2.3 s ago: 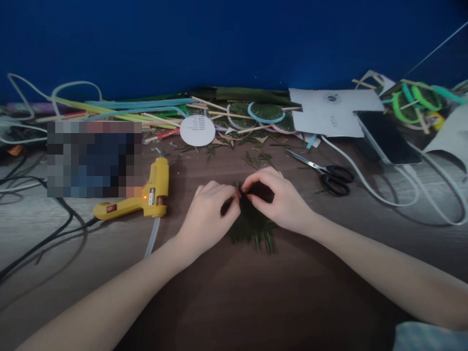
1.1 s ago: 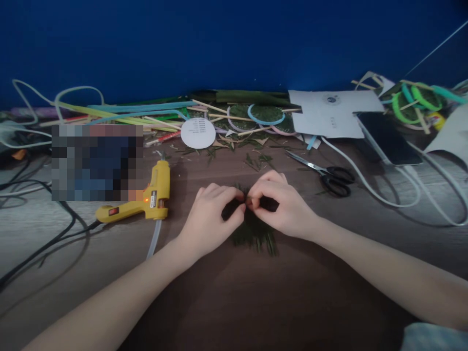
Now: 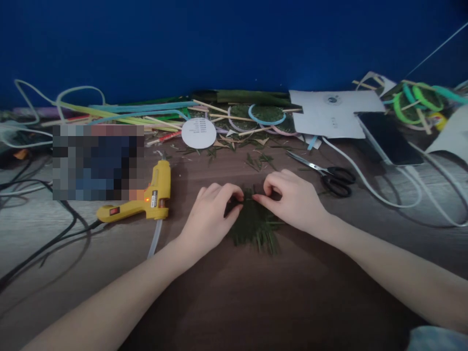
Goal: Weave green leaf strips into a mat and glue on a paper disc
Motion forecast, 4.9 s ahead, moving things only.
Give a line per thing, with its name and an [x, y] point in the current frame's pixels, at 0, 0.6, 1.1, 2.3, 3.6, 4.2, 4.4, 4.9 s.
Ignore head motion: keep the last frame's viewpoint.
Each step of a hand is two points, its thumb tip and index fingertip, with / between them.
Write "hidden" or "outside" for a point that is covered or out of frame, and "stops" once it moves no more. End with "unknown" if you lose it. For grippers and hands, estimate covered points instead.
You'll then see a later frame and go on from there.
left hand: [234, 205]/[239, 201] [238, 206]/[245, 208] [244, 209]/[245, 208] [239, 203]/[244, 208] [241, 203]/[245, 205] [236, 207]/[245, 198] stops
right hand: [257, 196]/[273, 197] [258, 196]/[276, 197] [253, 199]/[261, 205] [257, 197]/[252, 193] [256, 204]/[257, 209] [258, 193]/[264, 187] [259, 197]/[264, 194] [265, 196]/[263, 191]

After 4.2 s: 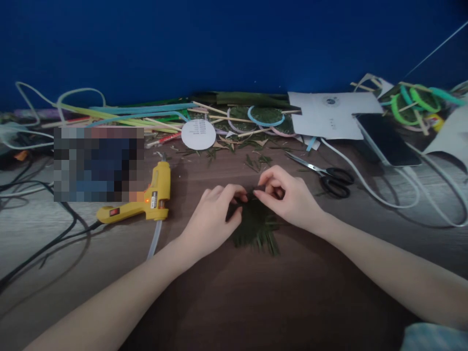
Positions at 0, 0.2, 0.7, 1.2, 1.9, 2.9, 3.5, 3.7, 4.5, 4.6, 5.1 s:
left hand: [235, 208]/[244, 199] [234, 207]/[244, 203] [235, 208]/[246, 204] [240, 210]/[249, 209] [243, 204]/[247, 203] [241, 205]/[246, 205] [242, 209]/[254, 201] [240, 210]/[252, 199] [239, 211]/[254, 202] [237, 210]/[252, 201] [237, 212]/[254, 206]
right hand: [258, 193]/[264, 188] [258, 197]/[263, 195] [264, 196]/[262, 192] [266, 193]/[260, 190] [266, 191]/[257, 188] [261, 195]/[257, 191] [266, 194]/[258, 190] [269, 184]/[269, 190] [262, 196]/[271, 198] [261, 196]/[270, 199] [260, 192]/[271, 197]

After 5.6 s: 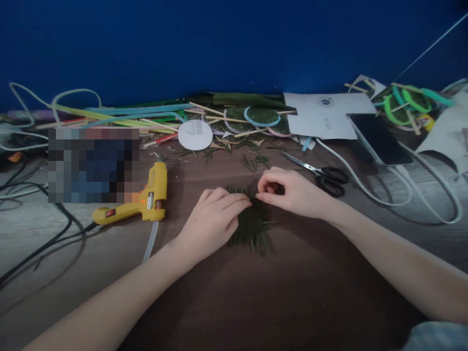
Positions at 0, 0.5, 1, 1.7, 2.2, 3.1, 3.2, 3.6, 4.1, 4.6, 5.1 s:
left hand: [234, 211]/[249, 205] [244, 210]/[246, 208] [241, 205]/[246, 206] [242, 203]/[245, 205] [241, 202]/[246, 204] [243, 203]/[247, 204] [243, 203]/[248, 204] [237, 204]/[244, 200] [233, 205]/[243, 198] [236, 215]/[237, 198] [235, 214]/[228, 197]
right hand: [259, 196]/[267, 198] [250, 200]/[256, 206] [254, 199]/[256, 201] [251, 201]/[254, 204] [258, 197]/[256, 194] [264, 197]/[259, 203] [262, 198]/[258, 205] [261, 198]/[256, 205] [260, 193]/[252, 191] [262, 195]/[261, 195] [253, 203]/[252, 196]

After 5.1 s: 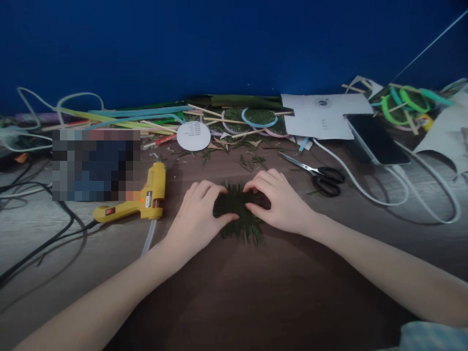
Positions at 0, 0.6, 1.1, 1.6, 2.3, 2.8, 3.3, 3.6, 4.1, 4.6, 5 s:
left hand: [232, 213]/[224, 196] [232, 214]/[223, 197] [235, 217]/[234, 206] [224, 203]/[229, 198] [224, 204]/[226, 198] stops

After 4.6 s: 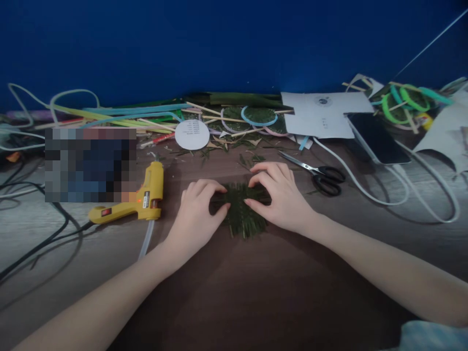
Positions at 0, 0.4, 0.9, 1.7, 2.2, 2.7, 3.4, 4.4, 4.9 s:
woven green leaf mat: [241, 207] [241, 206] [241, 206] [241, 206] [238, 207] [239, 209] [245, 212] [245, 217] [245, 216]
left hand: [223, 203]/[223, 197] [223, 202]/[224, 196] [222, 202]/[222, 197] [223, 202]/[221, 196] [208, 190]/[217, 187] [206, 192]/[218, 186] [239, 229]/[245, 223] [243, 230]/[251, 219] [241, 228]/[249, 219]
right hand: [248, 199]/[253, 190] [248, 199]/[254, 192] [259, 192]/[258, 190] [259, 192]/[257, 189] [265, 185]/[259, 186] [268, 183]/[258, 186] [274, 179]/[261, 179] [285, 158]/[281, 150] [308, 152]/[296, 141]

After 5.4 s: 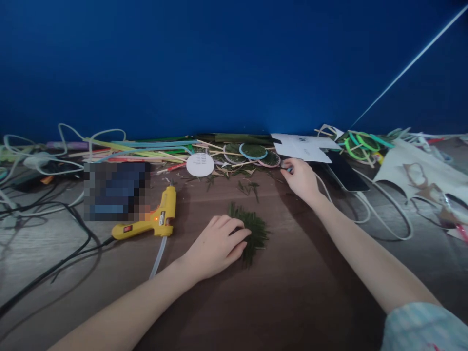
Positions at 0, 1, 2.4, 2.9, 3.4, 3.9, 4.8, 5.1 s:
thin green leaf strip: [278, 168] [268, 183] [248, 195] [247, 197] [246, 201] [246, 207] [247, 212] [247, 212]
left hand: [243, 241]/[249, 235] [245, 241]/[251, 235] [233, 229]/[235, 203] [234, 229]/[235, 204] [233, 228]/[236, 205] [233, 229]/[235, 209] [234, 229]/[235, 213] [235, 229]/[234, 214]
right hand: [285, 171]/[282, 166] [283, 192]/[274, 184] [255, 198]/[250, 196] [255, 199]/[250, 198] [254, 203]/[250, 203] [255, 206]/[251, 208] [258, 213]/[253, 215] [258, 212]/[254, 215]

